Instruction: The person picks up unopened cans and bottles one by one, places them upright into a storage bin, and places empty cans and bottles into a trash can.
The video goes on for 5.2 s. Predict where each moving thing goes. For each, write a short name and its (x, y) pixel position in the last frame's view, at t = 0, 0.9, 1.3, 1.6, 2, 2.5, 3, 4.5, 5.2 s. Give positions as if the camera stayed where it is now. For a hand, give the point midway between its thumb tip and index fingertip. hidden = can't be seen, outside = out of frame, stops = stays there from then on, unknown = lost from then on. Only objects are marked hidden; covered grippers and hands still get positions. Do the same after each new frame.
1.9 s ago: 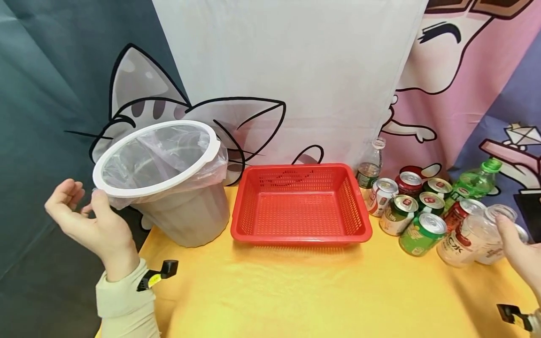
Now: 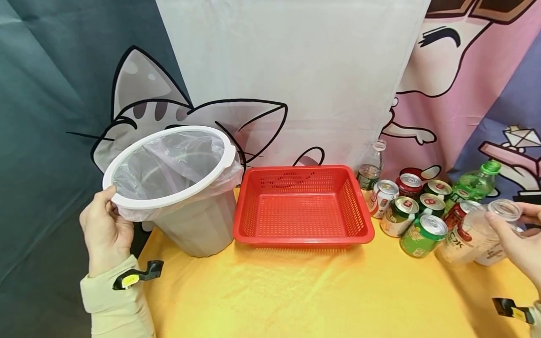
clear plastic bottle with red and white label: (474, 234) (420, 200) (351, 168) (296, 149) (251, 134) (214, 142) (191, 166) hidden hidden
right hand: (505, 205) (447, 171) (389, 155) (338, 140) (288, 126) (237, 132) (199, 155) (218, 167) (296, 171)

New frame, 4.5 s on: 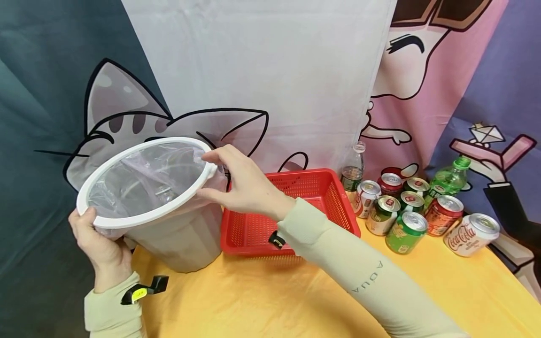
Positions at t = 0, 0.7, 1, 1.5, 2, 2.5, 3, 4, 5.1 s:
green soda can: (407, 232) (407, 232) (407, 232) (407, 232) (407, 232) (397, 222) stops
left hand: (88, 205) (89, 205) (87, 204) (86, 200) (85, 199) (83, 200) (85, 206) (194, 255) (228, 236)
right hand: (200, 176) (280, 176) (318, 179) (364, 194) (407, 210) (413, 221) stops

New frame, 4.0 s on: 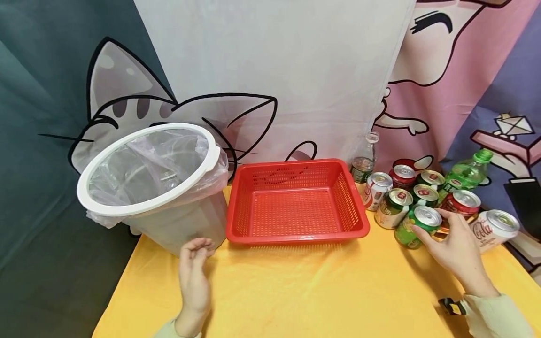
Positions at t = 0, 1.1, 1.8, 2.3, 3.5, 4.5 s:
red plastic basket: (297, 205) (295, 205) (299, 223) stops
green soda can: (418, 227) (417, 227) (417, 228) (417, 227) (330, 183) (263, 196)
left hand: (200, 245) (234, 226) (234, 246) (236, 229) stops
right hand: (429, 219) (426, 219) (423, 220) (425, 221) (331, 177) (260, 192)

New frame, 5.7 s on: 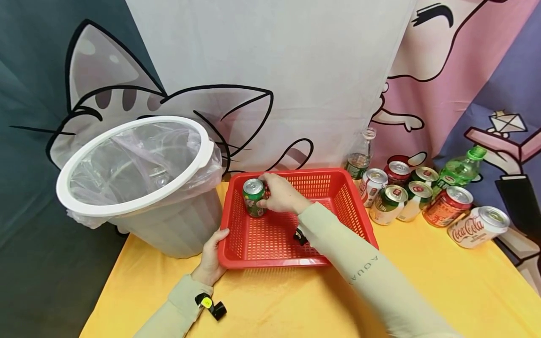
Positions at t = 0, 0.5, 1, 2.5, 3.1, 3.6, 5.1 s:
white Coca-Cola can: (478, 227) (478, 227) (478, 227) (478, 227) (478, 227) (478, 227) (439, 206)
right hand: (256, 192) (277, 189) (317, 187) (499, 218) (492, 220) (490, 220) (452, 199)

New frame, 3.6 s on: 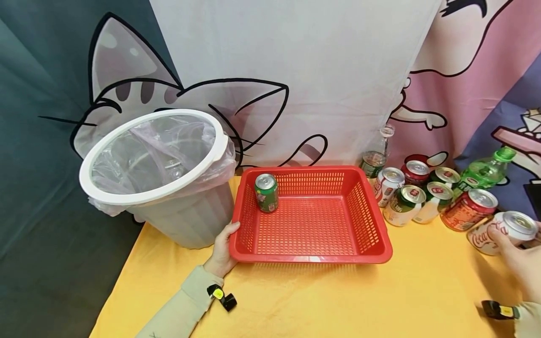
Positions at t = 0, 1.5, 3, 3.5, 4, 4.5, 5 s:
white Coca-Cola can: (502, 233) (459, 209) (312, 178) (299, 190) (293, 192) stops
right hand: (516, 226) (474, 202) (312, 169) (298, 182) (291, 186) stops

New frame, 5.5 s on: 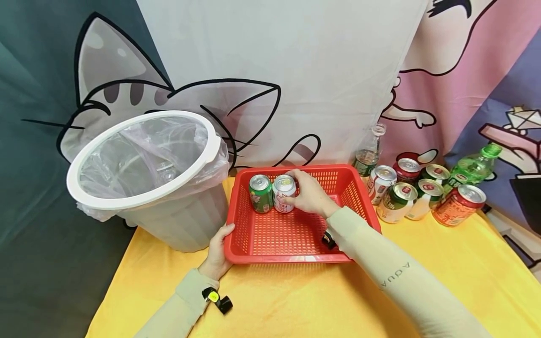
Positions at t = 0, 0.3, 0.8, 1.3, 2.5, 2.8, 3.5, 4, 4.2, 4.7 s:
right hand: (282, 188) (286, 187) (292, 189) (309, 188) (393, 194) (407, 195) (412, 195) (407, 194) stops

